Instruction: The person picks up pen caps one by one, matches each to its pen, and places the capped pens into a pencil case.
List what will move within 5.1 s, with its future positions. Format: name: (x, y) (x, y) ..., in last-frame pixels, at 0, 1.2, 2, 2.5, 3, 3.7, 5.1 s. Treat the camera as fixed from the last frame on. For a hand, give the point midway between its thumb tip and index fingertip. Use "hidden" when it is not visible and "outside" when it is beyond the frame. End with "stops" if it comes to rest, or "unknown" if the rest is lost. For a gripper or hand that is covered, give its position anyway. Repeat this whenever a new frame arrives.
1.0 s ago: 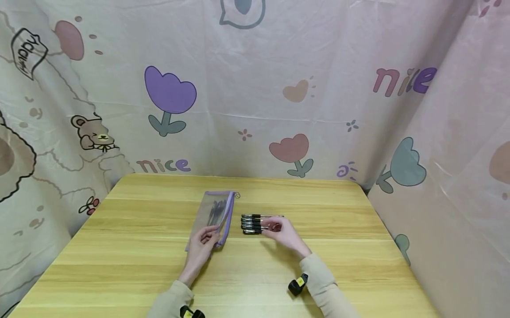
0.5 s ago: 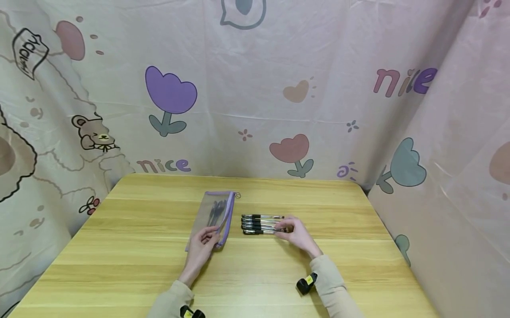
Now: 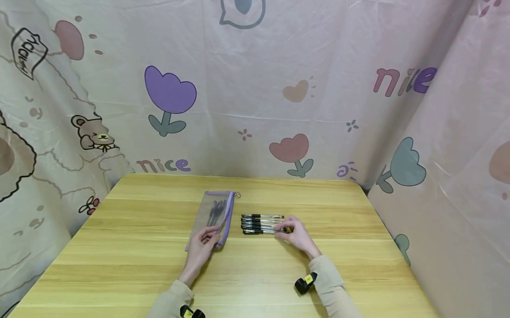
clear pen with black cap: (265, 232) (266, 232) (266, 234) (266, 233) (265, 229) (262, 224) (254, 219)
right hand: (270, 235) (265, 237) (265, 236) (266, 236) (266, 235) (262, 230) (246, 226)

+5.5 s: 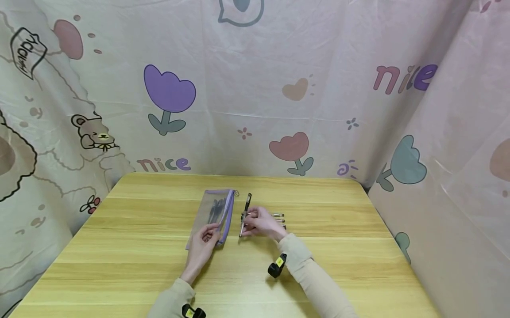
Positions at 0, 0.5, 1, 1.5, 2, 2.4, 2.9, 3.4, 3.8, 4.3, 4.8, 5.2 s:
clear pen with black cap: (245, 216) (231, 217) hidden hidden hidden hidden hidden hidden hidden hidden hidden hidden
right hand: (238, 220) (223, 220) (215, 223) (213, 218) (218, 218) (237, 223) (267, 228) stops

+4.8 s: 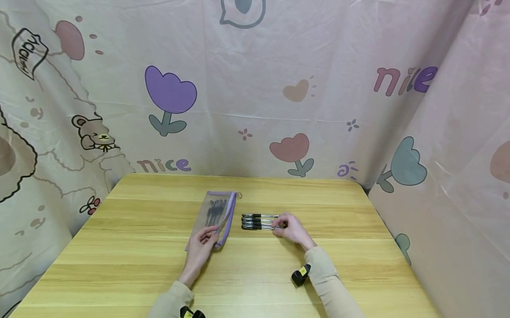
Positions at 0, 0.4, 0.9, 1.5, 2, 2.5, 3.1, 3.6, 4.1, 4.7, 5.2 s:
clear pen with black cap: (265, 228) (265, 228) (265, 229) (265, 228) (265, 227) (263, 226) (261, 221) (264, 216) (263, 216) (257, 216) (243, 218)
right hand: (268, 233) (267, 232) (267, 232) (267, 232) (268, 231) (266, 231) (262, 230) (260, 229) (257, 223) (249, 223) (236, 223)

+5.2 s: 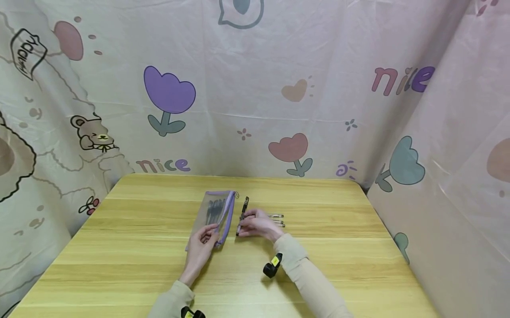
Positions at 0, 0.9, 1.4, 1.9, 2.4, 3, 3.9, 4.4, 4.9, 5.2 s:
clear pen with black cap: (241, 217) (228, 218) (223, 219) hidden hidden hidden hidden hidden hidden hidden
right hand: (235, 222) (217, 222) (214, 222) (223, 220) (250, 223) (263, 227) stops

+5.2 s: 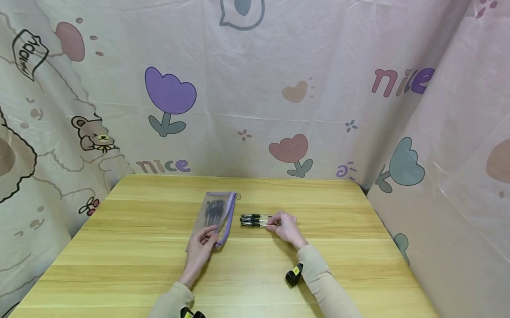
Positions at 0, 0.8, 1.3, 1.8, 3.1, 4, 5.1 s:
clear pen with black cap: (263, 224) (262, 224) (262, 223) (260, 220) (250, 218) (229, 218) hidden
right hand: (262, 229) (261, 230) (259, 229) (258, 227) (243, 224) (220, 226) (219, 224)

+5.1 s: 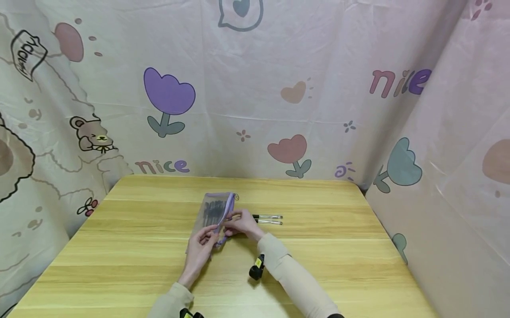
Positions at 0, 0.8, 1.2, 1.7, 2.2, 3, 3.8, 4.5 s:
right hand: (218, 224) (265, 225) (264, 228) (263, 229) (262, 228) (262, 224) (261, 226) (258, 228)

